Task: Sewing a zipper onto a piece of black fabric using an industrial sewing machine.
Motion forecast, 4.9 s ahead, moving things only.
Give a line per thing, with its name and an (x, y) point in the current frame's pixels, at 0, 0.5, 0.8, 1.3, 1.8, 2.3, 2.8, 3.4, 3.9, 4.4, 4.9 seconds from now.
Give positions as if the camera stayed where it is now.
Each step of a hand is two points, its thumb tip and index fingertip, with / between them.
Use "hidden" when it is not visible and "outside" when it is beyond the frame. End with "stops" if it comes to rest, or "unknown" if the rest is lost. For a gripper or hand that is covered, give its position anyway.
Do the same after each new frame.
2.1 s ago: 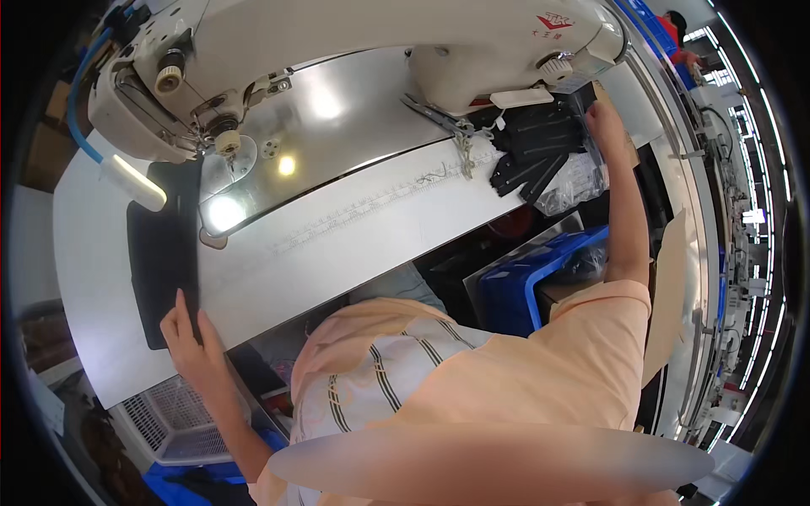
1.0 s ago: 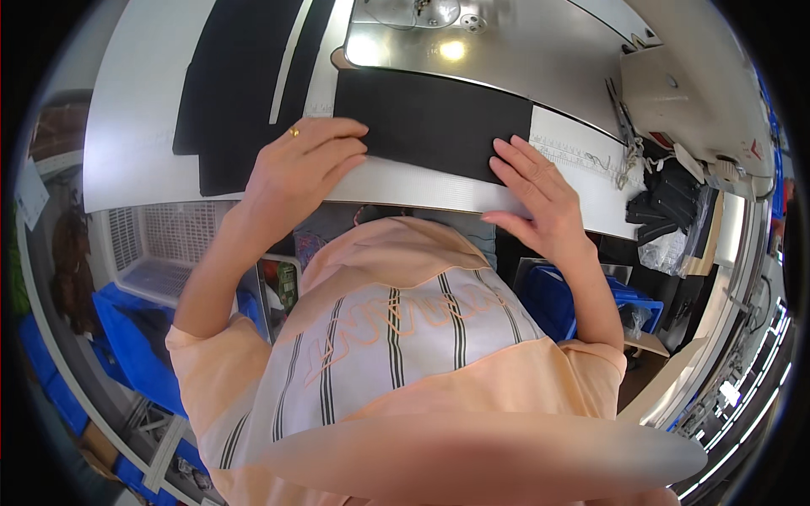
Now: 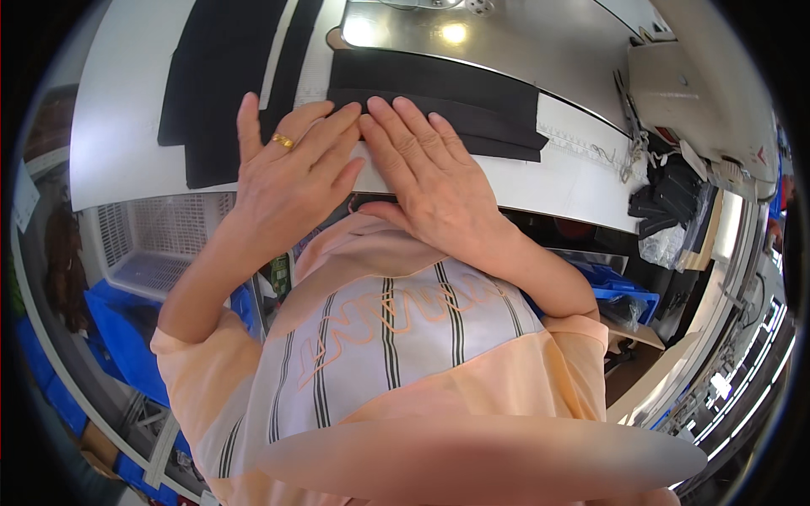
black rectangular fabric piece: (449, 104) (431, 139) (414, 138) (428, 126) (464, 134) (459, 130) (457, 129) (455, 108) (458, 95) (455, 129) (450, 134)
black zipper: hidden hidden hidden hidden (441, 116) (434, 114) (432, 113) (421, 116) stops
left hand: (354, 163)/(352, 133) (372, 145)/(362, 102) (374, 110)/(385, 62) (392, 93)/(409, 50) (393, 78)/(411, 45) (394, 87)/(413, 44) (389, 62)/(418, 30) (408, 44)/(417, 29) (414, 97)/(415, 30) stops
right hand: (381, 195)/(378, 114) (465, 239)/(464, 237) (663, 220)/(667, 207) (697, 229)/(700, 209) (449, 80)/(433, 62) (451, 80)/(435, 56) (450, 80)/(433, 52) (430, 198)/(420, 177) (423, 171)/(425, 142) (440, 63)/(439, 33) (435, 95)/(436, 60)

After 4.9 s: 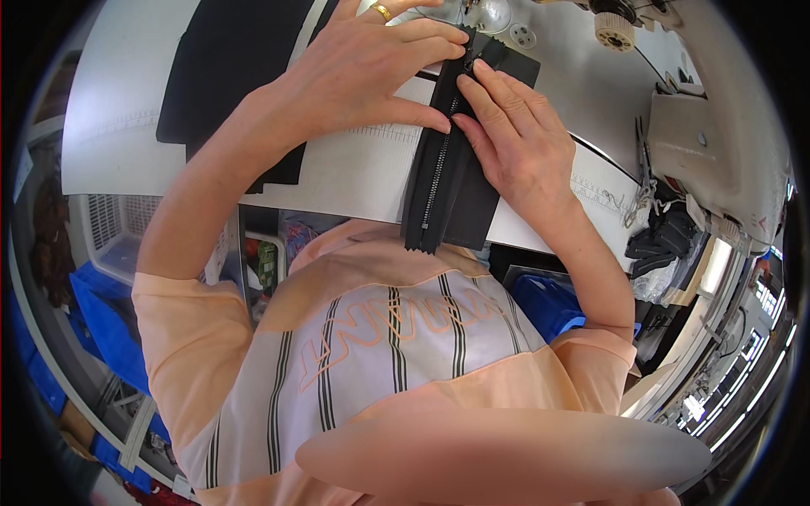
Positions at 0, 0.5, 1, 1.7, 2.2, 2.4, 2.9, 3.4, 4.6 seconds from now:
black rectangular fabric piece: (471, 164) (469, 161) (468, 164) (467, 159) (474, 160) (473, 159) (502, 167) (527, 175) (493, 190)
black zipper: (445, 139) (444, 138) (447, 142) (452, 144) (454, 145) (452, 142) (485, 153) (514, 163) (452, 134)
black fabric panel with slot: (230, 66) (230, 66) (230, 66) (252, 95) (248, 65) (246, 60) (281, 121) (337, 145) (386, 129)
left hand: (444, 121)/(450, 51) (442, 97)/(449, 52) (460, 16)/(454, 6) outside (253, 162)/(260, 108) (253, 150)/(268, 114) (300, 243)/(319, 192) (322, 258)/(340, 237) (399, 242)/(426, 193)
right hand: (460, 119)/(468, 85) (460, 120)/(470, 85) (463, 120)/(474, 85) (468, 115)/(476, 82) stops

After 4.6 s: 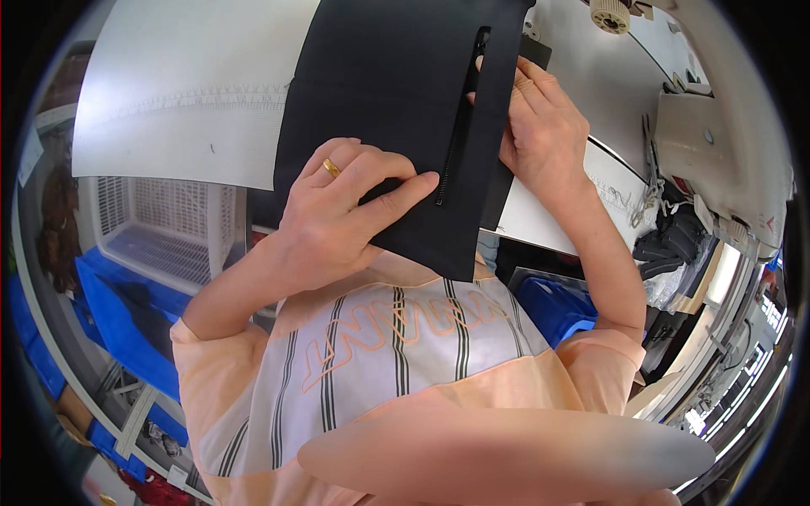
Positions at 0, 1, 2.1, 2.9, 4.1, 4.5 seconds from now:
black fabric panel with slot: (392, 120) (388, 128) (386, 118) (391, 132) (392, 145) (393, 141)
left hand: (402, 231)/(429, 181) (386, 229)/(419, 209) (401, 249)/(412, 208) (450, 66)/(465, 38) (458, 67)/(466, 43) unknown
right hand: (486, 94)/(479, 67) (515, 107)/(493, 73) (499, 113)/(493, 83) (494, 113)/(486, 76) (509, 109)/(483, 79) (505, 111)/(490, 77)

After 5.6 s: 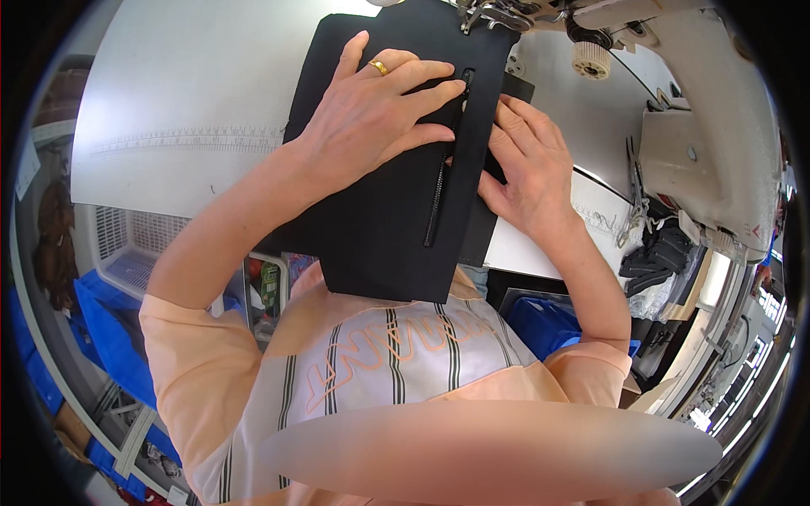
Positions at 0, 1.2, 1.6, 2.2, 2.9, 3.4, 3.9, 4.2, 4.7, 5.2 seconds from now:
black rectangular fabric piece: (481, 225) (502, 133) (505, 134) (504, 135) (504, 135) (500, 141) (496, 144) stops
black zipper: (444, 164) (451, 125) stops
black fabric panel with slot: (386, 171) (393, 138) stops
left hand: (440, 133)/(455, 88) (441, 96)/(456, 52) (447, 97)/(457, 50) (451, 97)/(458, 50) (449, 96)/(458, 51) (450, 97)/(459, 53) (448, 88)/(460, 49) (445, 90)/(458, 53) (449, 101)/(464, 58) (449, 104)/(465, 59)
right hand: (476, 160)/(476, 117) (778, 243)/(782, 242) (771, 247)/(765, 238) (771, 248)/(766, 238) (775, 268)/(775, 250) (469, 77)/(478, 28) (478, 88)/(486, 55) (474, 85)/(482, 52) stops

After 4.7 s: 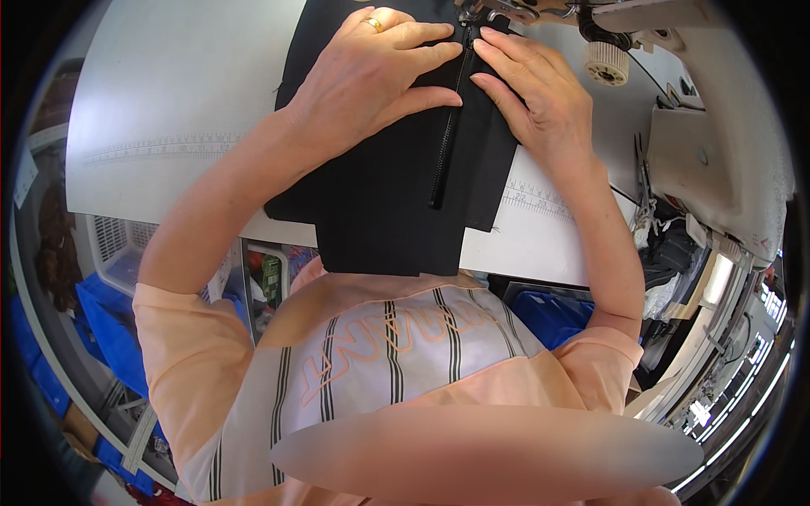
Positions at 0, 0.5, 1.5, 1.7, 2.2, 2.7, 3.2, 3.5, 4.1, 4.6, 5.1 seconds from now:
black rectangular fabric piece: (497, 145) (500, 148) (502, 139) (504, 138) (502, 136) (498, 134) (499, 129) (502, 116) (499, 130) (488, 136) (495, 138)
black zipper: (451, 124) (453, 126) (457, 111) (455, 113) (454, 108) (453, 109) (451, 106) (455, 95) (448, 144) (438, 151) (453, 137)
black fabric panel with slot: (389, 139) (390, 140) (395, 127) (393, 127) (390, 131) (388, 127) (385, 125) (382, 103) (398, 107) (415, 115) (433, 124)
left hand: (446, 96)/(462, 50) (446, 99)/(464, 51) (449, 91)/(459, 44) (453, 98)/(457, 46) (452, 97)/(455, 45) (450, 99)/(455, 47) (454, 86)/(454, 44) (395, 249)/(430, 161) (426, 124)/(414, 99) (433, 123)/(405, 119) (441, 135)/(417, 117)
right hand: (475, 78)/(479, 46) (477, 77)/(478, 48) (480, 67)/(493, 26) (479, 31)/(488, 19) (479, 17)/(486, 2) (516, 66)/(499, 25) (514, 77)/(500, 45) (459, 234)/(454, 215) (443, 191)/(442, 177) (446, 181)/(441, 176) (451, 189)/(447, 182)

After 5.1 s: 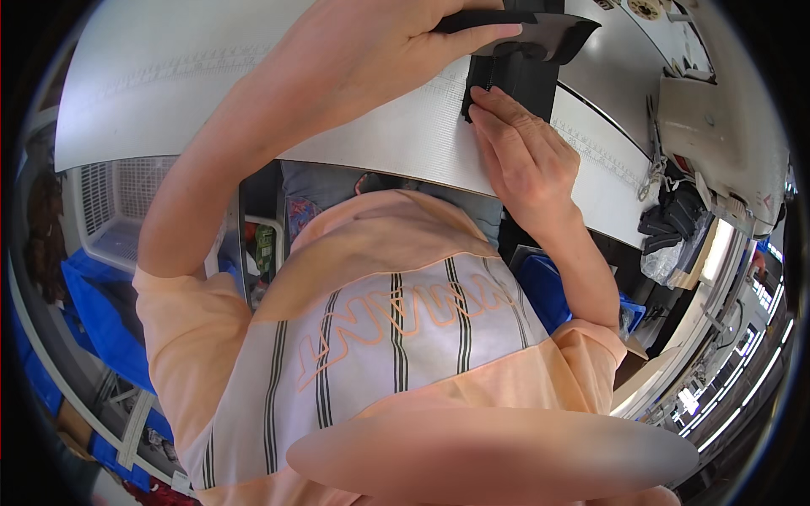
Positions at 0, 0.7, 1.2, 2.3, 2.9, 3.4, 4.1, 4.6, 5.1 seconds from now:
black rectangular fabric piece: (529, 76) (541, 68) (539, 66) (543, 48) (543, 46) (545, 23) (544, 5) (523, 33) (516, 17)
black zipper: (486, 73) (494, 39) (492, 41) (492, 29) (493, 31) (496, 8) outside outside hidden
black fabric panel with slot: (500, 28) (414, 39) (414, 41) (423, 44) (426, 43) (431, 16) outside outside outside
left hand: (501, 44)/(473, 31) (420, 146)/(463, 107) (418, 150)/(456, 117) (451, 80)/(475, 37) (447, 74)/(469, 29) (463, 33)/outside (474, 27)/outside (481, 23)/outside (478, 14)/outside
right hand: (484, 123)/(482, 113) (447, 182)/(463, 149) (450, 186)/(464, 163) (502, 147)/(476, 110) (494, 146)/(476, 109) (499, 106)/(486, 67) (506, 63)/(497, 21) (506, 37)/(504, 9) outside

